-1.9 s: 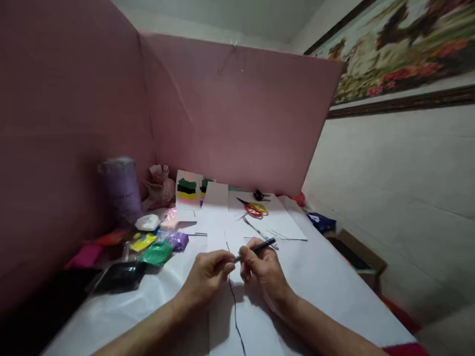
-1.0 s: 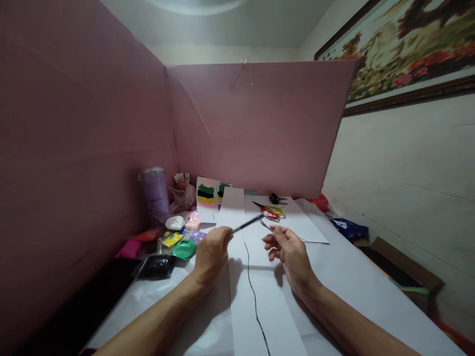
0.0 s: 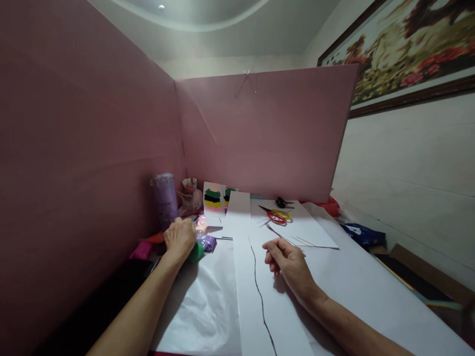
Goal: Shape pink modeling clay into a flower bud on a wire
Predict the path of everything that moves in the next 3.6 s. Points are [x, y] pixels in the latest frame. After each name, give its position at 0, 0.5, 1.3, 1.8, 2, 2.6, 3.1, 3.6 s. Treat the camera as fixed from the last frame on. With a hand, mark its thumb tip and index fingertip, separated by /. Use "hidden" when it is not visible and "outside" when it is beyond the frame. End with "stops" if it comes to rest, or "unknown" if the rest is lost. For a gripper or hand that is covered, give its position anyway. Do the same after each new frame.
bag of green clay: [197, 253] [197, 253] [197, 253] [197, 253] [197, 253] [193, 270] [188, 275] [201, 272]
left hand: [192, 222]/[191, 227] [190, 216]/[191, 219] [221, 246]/[223, 253] [215, 238]/[219, 241] [193, 214]/[192, 216] [219, 240]/[210, 242] [207, 259]/[210, 261] [212, 243]/[218, 246]
right hand: [265, 241]/[265, 251] [264, 242]/[264, 251] [259, 246]/[262, 255] [259, 247]/[261, 255] [259, 247]/[261, 255] [257, 248]/[262, 256] [258, 250]/[261, 258] [257, 251]/[261, 261]

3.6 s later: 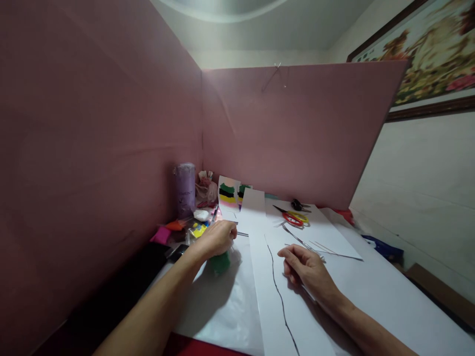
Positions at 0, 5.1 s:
left hand: [230, 236]/[234, 240] [186, 220]/[182, 218]

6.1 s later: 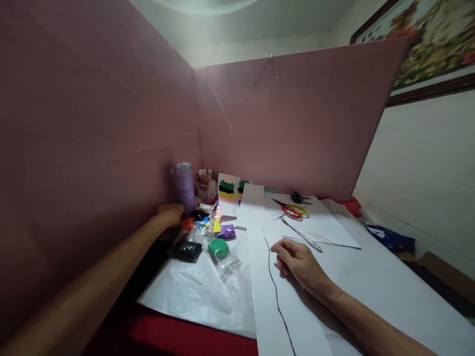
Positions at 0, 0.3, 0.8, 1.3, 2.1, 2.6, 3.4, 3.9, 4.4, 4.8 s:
bag of pink clay: hidden hidden hidden hidden hidden [270, 230] [276, 232] [272, 241] [268, 237] [267, 237]
left hand: [181, 223]/[181, 219] [185, 217]/[183, 212] [182, 222]/[180, 218] [182, 203]/[185, 204] [233, 221]/[238, 224] [269, 224]/[266, 213] [285, 237]/[282, 233] [277, 246]/[281, 244] [276, 232]/[277, 231] [275, 232]/[277, 235]
right hand: [272, 245]/[276, 257] [272, 245]/[275, 256] [272, 246]/[276, 257] [272, 245]/[275, 256] [272, 244]/[276, 254] [294, 222]/[292, 228] [275, 240]/[279, 239] [283, 232]/[286, 243] [281, 234]/[281, 246] [279, 236]/[278, 246]

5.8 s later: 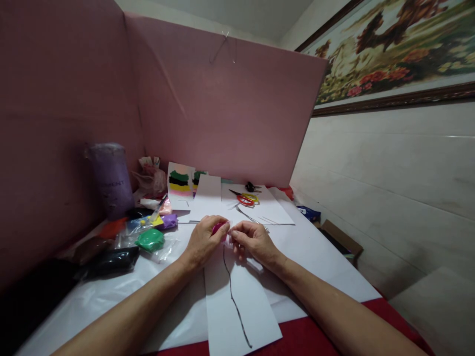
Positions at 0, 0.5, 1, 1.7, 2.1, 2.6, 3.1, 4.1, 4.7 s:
bag of pink clay: [220, 229] [222, 230] [223, 228] [222, 228] [222, 231] [232, 218] [233, 222] [227, 220] hidden
left hand: [227, 224]/[230, 228] [231, 226]/[232, 230] [236, 227]/[233, 232] [234, 227]/[230, 233] [232, 229]/[232, 233] [236, 226]/[229, 232] [229, 233]/[226, 239] [226, 228]/[224, 237] [230, 241]/[233, 247]
right hand: [229, 231]/[232, 238] [230, 232]/[234, 239] [234, 227]/[233, 233] [233, 236]/[232, 237] [232, 237]/[233, 239] [235, 224]/[240, 230] [234, 231]/[238, 239] [240, 232]/[225, 223] [241, 236]/[229, 238]

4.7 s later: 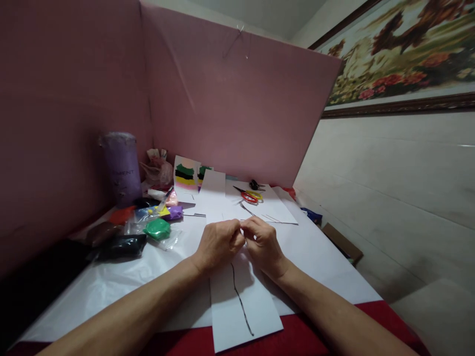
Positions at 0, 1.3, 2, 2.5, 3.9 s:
bag of pink clay: hidden [234, 226] [231, 222] [229, 227] [221, 227]
left hand: [234, 234]/[237, 240] [235, 226]/[238, 227] [239, 221]/[238, 223] [238, 222]/[236, 225] [232, 214]/[221, 223]
right hand: [246, 230]/[234, 231] [241, 226]/[238, 224] [237, 227]/[237, 224] [238, 227]/[236, 228] [242, 232]/[240, 230]

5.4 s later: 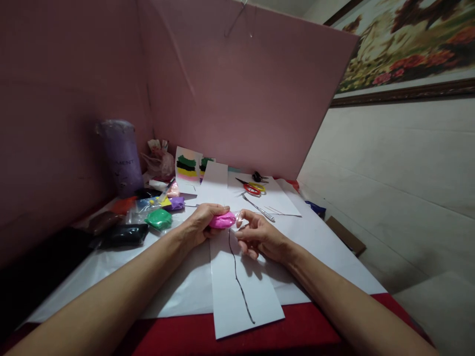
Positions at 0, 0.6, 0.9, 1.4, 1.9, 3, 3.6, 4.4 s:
bag of pink clay: [223, 220] [222, 218] [224, 218] [222, 217] [224, 217] [227, 224] stops
left hand: [231, 208]/[225, 214] [232, 204]/[221, 213] [233, 201]/[225, 208] [228, 202]/[221, 210] [233, 199]/[224, 209] [233, 206]/[227, 214] stops
right hand: [235, 235]/[239, 225] [233, 227]/[238, 222] [235, 232]/[235, 225] [233, 231]/[233, 222] [240, 213]/[238, 219] [234, 230]/[229, 226] [237, 230]/[235, 228] [234, 225]/[231, 223]

